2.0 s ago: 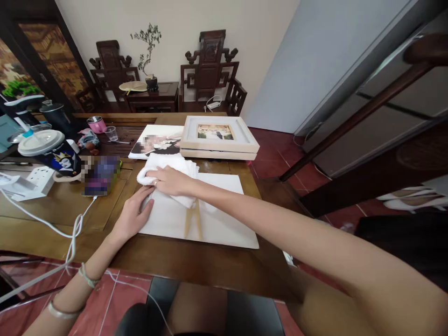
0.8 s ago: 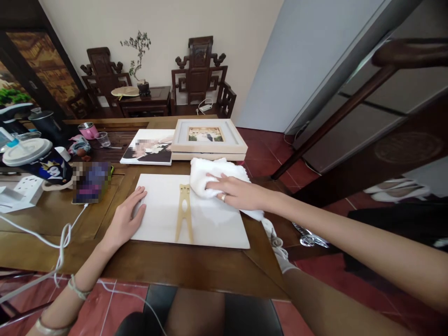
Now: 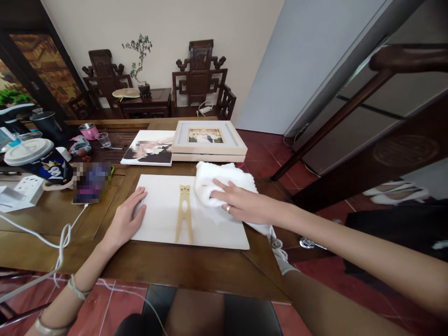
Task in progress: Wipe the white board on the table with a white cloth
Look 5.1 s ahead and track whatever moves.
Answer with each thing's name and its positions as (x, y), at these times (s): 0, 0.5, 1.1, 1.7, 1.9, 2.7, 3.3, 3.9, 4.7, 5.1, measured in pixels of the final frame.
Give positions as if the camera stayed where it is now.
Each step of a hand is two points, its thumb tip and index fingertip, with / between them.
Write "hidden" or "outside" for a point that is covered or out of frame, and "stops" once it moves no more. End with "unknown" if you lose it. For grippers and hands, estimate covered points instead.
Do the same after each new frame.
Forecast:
white cloth: (225, 189) (229, 249) (209, 206) (209, 184) (208, 208) (194, 207) (187, 185) (173, 217) (174, 231) (172, 185)
left hand: (148, 205)/(149, 194) (146, 205)/(148, 193) (147, 205)/(149, 194) (146, 205)/(148, 194) (147, 205)/(149, 194) (147, 204)/(149, 193) (146, 205)/(148, 193) (144, 204)/(148, 192) (143, 205)/(148, 193) (129, 197)/(135, 185)
right hand: (227, 205)/(211, 204) (266, 289)/(233, 301) (207, 239)/(183, 228) (214, 204)/(192, 196) (218, 243)/(186, 232) (195, 244)/(169, 230) (186, 207)/(166, 201) (176, 244)/(157, 243) (160, 261)/(152, 256) (158, 209)/(146, 199)

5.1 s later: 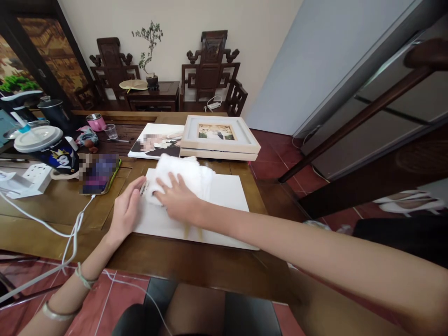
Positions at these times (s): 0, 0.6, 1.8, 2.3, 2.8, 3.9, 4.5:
white cloth: (182, 180) (194, 190) (237, 223) (230, 179) hidden (234, 188) (235, 226)
left hand: (139, 189)/(145, 178) (152, 197)/(156, 189) (161, 202)/(158, 185) stops
right hand: (168, 203)/(154, 193) (183, 207)/(172, 208) (262, 252)/(233, 257) (241, 197)/(216, 194) unknown

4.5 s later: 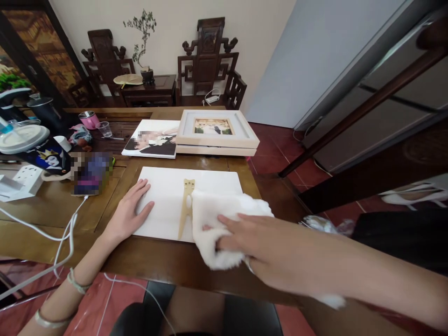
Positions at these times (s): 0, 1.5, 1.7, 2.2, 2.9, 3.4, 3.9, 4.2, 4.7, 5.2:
white cloth: (230, 228) (184, 231) (190, 185) (165, 233) (170, 174) (223, 179) (232, 228) (238, 183) (243, 209) (244, 211)
left hand: (154, 202)/(151, 186) (149, 204)/(152, 186) (151, 202)/(152, 186) (136, 191)/(141, 177) (148, 200)/(150, 190) (148, 201)/(151, 187) stops
right hand: (257, 253)/(228, 260) (173, 273)/(156, 259) (178, 213)/(162, 202) (149, 273)/(137, 262) (160, 184)/(148, 183) (223, 197)/(204, 192) (265, 254)/(236, 262) (248, 212)/(219, 203) (267, 231)/(233, 234) (265, 244)/(226, 241)

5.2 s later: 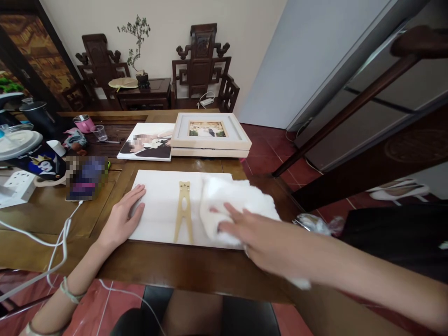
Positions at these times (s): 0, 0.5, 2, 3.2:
white cloth: (237, 213) (220, 179) (229, 213) (176, 213)
right hand: (257, 245)/(220, 242) (224, 195)/(202, 193) (243, 221)/(216, 225) (167, 249)/(148, 235)

